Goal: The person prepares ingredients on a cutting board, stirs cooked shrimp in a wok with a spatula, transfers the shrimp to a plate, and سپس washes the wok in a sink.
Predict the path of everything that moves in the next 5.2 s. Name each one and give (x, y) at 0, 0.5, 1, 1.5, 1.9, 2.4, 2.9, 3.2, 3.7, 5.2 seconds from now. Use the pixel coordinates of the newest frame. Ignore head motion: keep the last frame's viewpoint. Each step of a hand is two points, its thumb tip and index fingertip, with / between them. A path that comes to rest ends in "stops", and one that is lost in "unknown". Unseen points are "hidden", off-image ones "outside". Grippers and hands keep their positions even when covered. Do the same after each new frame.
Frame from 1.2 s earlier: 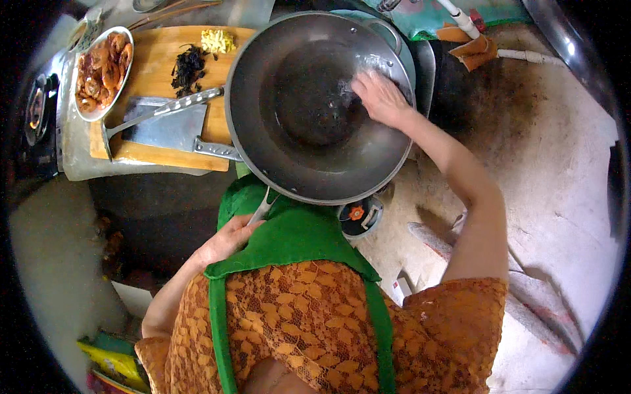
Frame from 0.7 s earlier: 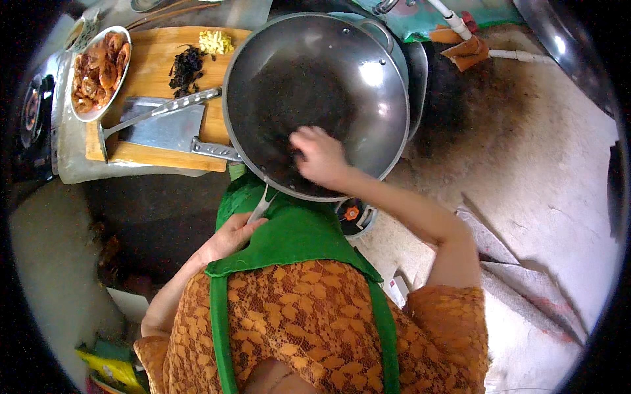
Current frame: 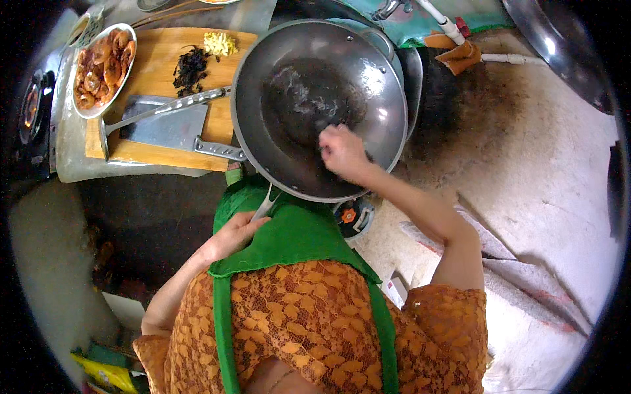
small steel wool scrubber: (326, 146) (352, 121) (320, 154) (282, 116) (282, 90) (299, 149) (298, 96) (294, 115) (336, 101) (269, 89)
right hand: (330, 144)/(332, 140) (354, 126)/(356, 122) (326, 163)/(325, 160) (283, 120)/(286, 116) (282, 91)/(283, 85) (304, 154)/(299, 144) (300, 98)/(301, 93) (294, 118)/(296, 112) (334, 107)/(336, 101) (272, 97)/(273, 97)

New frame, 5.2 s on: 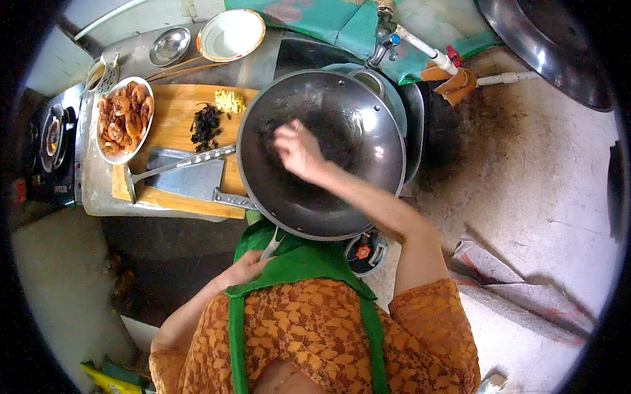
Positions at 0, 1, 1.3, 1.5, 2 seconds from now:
large dark metal wok with a long handle: (320, 155) (322, 153) (320, 151) (319, 153) (332, 139)
small steel wool scrubber: (279, 141) (274, 189) (279, 102) (337, 93) hidden
left hand: (274, 260)/(277, 266) (279, 258)/(283, 266) (275, 257)/(274, 264) (271, 256)/(274, 261) (268, 254)/(261, 250)
right hand: (282, 148)/(282, 148) (299, 207)/(271, 200) (272, 118)/(278, 89) (337, 124)/(330, 99) (290, 193)/(275, 179)

